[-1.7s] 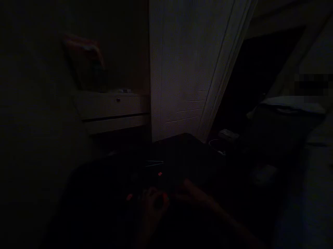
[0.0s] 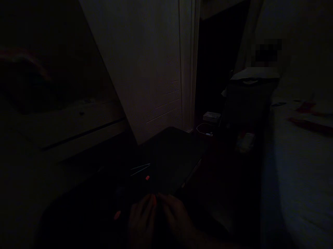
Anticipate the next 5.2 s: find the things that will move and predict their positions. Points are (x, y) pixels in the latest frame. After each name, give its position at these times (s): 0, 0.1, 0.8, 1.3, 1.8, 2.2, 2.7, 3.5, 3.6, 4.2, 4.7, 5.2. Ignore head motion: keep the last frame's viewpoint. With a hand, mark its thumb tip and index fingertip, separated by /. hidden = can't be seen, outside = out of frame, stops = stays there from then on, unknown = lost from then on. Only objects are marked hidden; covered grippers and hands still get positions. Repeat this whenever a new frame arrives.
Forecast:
left hand: (148, 213)/(158, 202) (148, 213)/(157, 201) (149, 212)/(159, 200) (148, 214)/(158, 201) (150, 213)/(160, 200) (148, 212)/(157, 198) (154, 204)/(154, 197) (154, 203)/(157, 198) stops
right hand: (162, 203)/(155, 195) (162, 203)/(154, 195) (163, 209)/(155, 200) (164, 202)/(159, 196) (162, 208)/(159, 200) (165, 209)/(160, 202) (161, 199)/(155, 197) (165, 209)/(158, 204) (163, 206)/(156, 201) (165, 202)/(157, 199) (165, 206)/(157, 205) (166, 199)/(158, 195)

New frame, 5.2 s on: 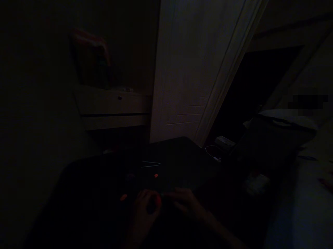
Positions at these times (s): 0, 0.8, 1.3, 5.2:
small red-handled screwdriver: (170, 194) (172, 197) (168, 184) (167, 182)
right hand: (170, 202)/(163, 195) (169, 210)/(161, 204) (167, 187)/(162, 185) (166, 181)/(163, 187)

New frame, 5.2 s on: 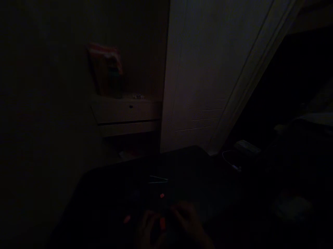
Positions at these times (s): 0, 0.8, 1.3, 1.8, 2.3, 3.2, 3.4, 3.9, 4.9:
small black and orange device: (160, 225) (160, 229) (163, 228) (163, 228) (161, 232) stops
small red-handled screwdriver: (174, 209) (171, 219) (176, 223) (175, 223) (176, 234) (177, 234) (179, 227) (177, 237) (179, 237)
left hand: (161, 234)/(161, 218) (160, 228)/(162, 223) (163, 227)/(164, 223) (164, 227)/(166, 222) (167, 230)/(165, 227) (169, 232)/(166, 229) stops
right hand: (171, 210)/(170, 214) (166, 235)/(165, 221) (169, 231)/(166, 222) (172, 221)/(172, 227) (172, 232)/(167, 231) (173, 233)/(166, 232) (177, 230)/(171, 226) (175, 234)/(168, 231) (177, 235)/(171, 229)

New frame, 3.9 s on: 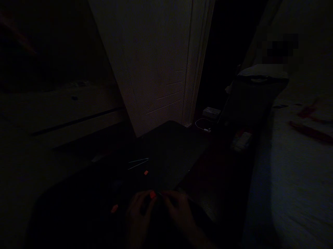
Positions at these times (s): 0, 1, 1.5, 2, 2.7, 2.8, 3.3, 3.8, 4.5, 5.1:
right hand: (161, 193)/(157, 195) (163, 192)/(158, 192) (162, 198)/(154, 196) (161, 204)/(150, 198) (157, 204)/(149, 201) (156, 204)/(149, 203) (155, 204)/(149, 201) (161, 199)/(154, 195) (161, 196)/(155, 195) (161, 196)/(155, 197)

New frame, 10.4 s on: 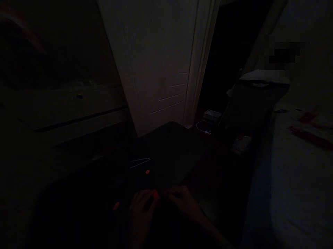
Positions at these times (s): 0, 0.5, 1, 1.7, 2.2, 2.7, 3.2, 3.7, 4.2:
right hand: (165, 193)/(161, 195) (163, 193)/(159, 194) (163, 189)/(159, 191) (161, 192)/(155, 195) (162, 194)/(157, 195) (162, 192)/(156, 195) (163, 191)/(158, 194) (162, 191)/(157, 192) (163, 201)/(155, 197)

